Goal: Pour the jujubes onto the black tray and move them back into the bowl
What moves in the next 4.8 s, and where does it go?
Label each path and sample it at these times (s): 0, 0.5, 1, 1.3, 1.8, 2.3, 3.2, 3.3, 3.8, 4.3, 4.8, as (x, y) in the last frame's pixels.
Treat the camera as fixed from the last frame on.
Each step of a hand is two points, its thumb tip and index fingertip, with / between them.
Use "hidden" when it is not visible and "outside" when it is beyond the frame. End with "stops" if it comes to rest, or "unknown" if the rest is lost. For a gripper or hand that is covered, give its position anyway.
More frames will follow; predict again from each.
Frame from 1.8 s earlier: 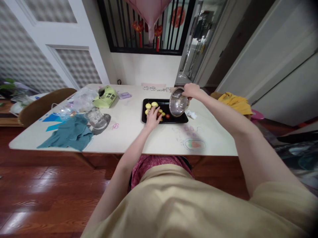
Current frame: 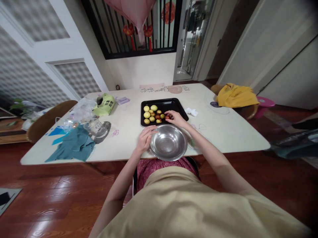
dark red jujube: (167, 117) (168, 138) (170, 138) stops
brown-speckled yellow jujube: (147, 121) (147, 121) (147, 121) (147, 121) (146, 120) (146, 120) (150, 122) (150, 122) (153, 124) (165, 134) (164, 137)
left hand: (150, 135)/(159, 133) (150, 136)/(158, 133) (150, 135)/(158, 133) (148, 131)/(154, 128) (147, 121)/(147, 119) (150, 122)/(150, 120) (153, 121)/(152, 120) (153, 120)/(152, 118) (158, 125)/(156, 121) (166, 137)/(169, 134) (163, 140)/(168, 135)
right hand: (165, 120)/(163, 115) (167, 141)/(165, 140) (169, 140)/(166, 139) (176, 134)/(174, 135) (185, 131)/(178, 134) stops

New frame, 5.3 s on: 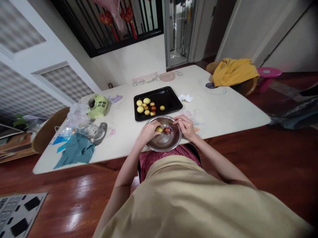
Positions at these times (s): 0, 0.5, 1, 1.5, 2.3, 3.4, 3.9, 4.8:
yellow-green jujube: (162, 108) (162, 108) (162, 108) (162, 108) (162, 108) (157, 133) stops
left hand: (160, 133)/(162, 128) (160, 134)/(160, 128) (161, 133)/(161, 127) (153, 127)/(153, 126) (147, 130)/(153, 132) (146, 131)/(152, 133) (145, 131)/(153, 133) (146, 115)/(148, 112)
right hand: (179, 121)/(173, 126) (179, 121)/(173, 126) (179, 121)/(173, 126) (179, 121)/(173, 126) (161, 107)/(162, 108) (159, 136)/(154, 135) (159, 134)/(154, 133) (179, 119)/(173, 121)

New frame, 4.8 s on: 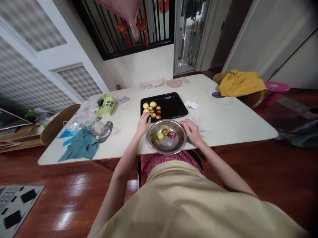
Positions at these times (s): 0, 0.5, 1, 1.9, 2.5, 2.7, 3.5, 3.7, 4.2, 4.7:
golden yellow jujube: (153, 115) (151, 117) (149, 118) (166, 128) (173, 140) (173, 140) (161, 142) stops
left hand: (151, 117)/(154, 115) (151, 119)/(154, 117) (150, 121)/(153, 118) (169, 131)/(167, 127) (173, 144)/(176, 141) (172, 144)/(176, 140) (165, 137)/(166, 134) (154, 129)/(157, 131) stops
right hand: (184, 124)/(178, 126) (184, 124)/(178, 126) (185, 124)/(178, 127) (184, 124)/(178, 126) (184, 124)/(177, 126) (184, 124)/(177, 126) (184, 124)/(177, 127) (184, 124)/(178, 127) (175, 118)/(172, 120) (158, 117)/(154, 117)

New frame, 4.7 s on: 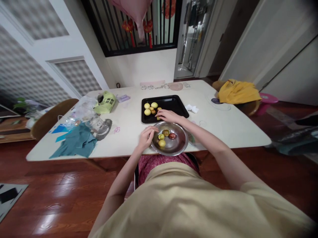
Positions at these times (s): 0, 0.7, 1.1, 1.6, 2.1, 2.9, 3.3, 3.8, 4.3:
yellow jujube with brown patch: (159, 118) (163, 115) (167, 128) (167, 139) stops
orange-red jujube: (160, 113) (160, 113) (160, 113) (160, 113) (160, 113) (160, 113) (162, 111) (161, 110) (173, 138)
left hand: (154, 131)/(158, 134) (154, 131)/(158, 134) (154, 131)/(158, 134) (154, 131)/(158, 134) (154, 131)/(158, 134) (157, 114)/(162, 113) (158, 113)/(163, 115) (162, 115)/(163, 110) (172, 142)/(175, 137)
right hand: (159, 118)/(155, 118) (164, 117)/(160, 115) (167, 130)/(162, 127) (169, 140)/(163, 141) (171, 134)/(169, 135) (184, 129)/(179, 132) stops

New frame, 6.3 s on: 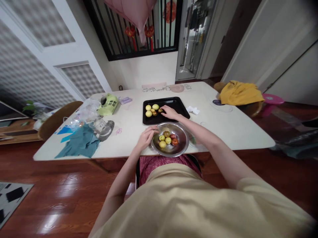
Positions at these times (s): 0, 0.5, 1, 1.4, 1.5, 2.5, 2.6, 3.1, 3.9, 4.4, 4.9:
yellow-brown jujube: (160, 110) (162, 111) (168, 140) (168, 147) stops
mottled brown jujube: (155, 114) (155, 114) (155, 114) (155, 114) (155, 114) (155, 114) (155, 114) (155, 112) (166, 128) (175, 137) (175, 146)
left hand: (154, 132)/(159, 134) (154, 132)/(159, 134) (154, 132)/(159, 134) (154, 132)/(159, 134) (154, 132)/(159, 134) (151, 121)/(154, 117) (152, 119)/(156, 114) (154, 115)/(158, 117) (168, 131)/(167, 124) (171, 139)/(176, 131) (169, 152)/(174, 151)
right hand: (161, 114)/(159, 111) (162, 115)/(159, 111) (170, 143)/(164, 141) (171, 150)/(164, 149) (171, 150)/(164, 149) (186, 127)/(183, 129) (185, 128)/(183, 130) (185, 127)/(182, 130) (180, 134)/(177, 134) (173, 140)/(172, 133) (174, 148)/(172, 145)

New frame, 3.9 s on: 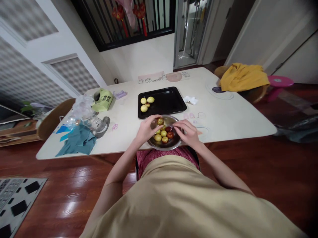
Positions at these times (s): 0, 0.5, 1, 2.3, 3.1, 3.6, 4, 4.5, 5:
mottled brown jujube: (160, 122) (169, 130) (170, 139) stops
amber brown jujube: (148, 105) (148, 105) (148, 105) (148, 105) (149, 105) (157, 105) (169, 119) (172, 128) (172, 129)
left hand: (163, 125)/(161, 117) (166, 132)/(171, 124) (164, 145)/(169, 144) (148, 126)/(154, 125) (148, 128)/(156, 127) stops
right hand: (175, 127)/(172, 127) (167, 133)/(166, 127) (170, 141)/(167, 138) (171, 118)/(169, 120) (152, 108)/(148, 105) (157, 109)/(154, 105) (171, 123)/(167, 117) (176, 129)/(170, 129) (175, 130)/(171, 132)

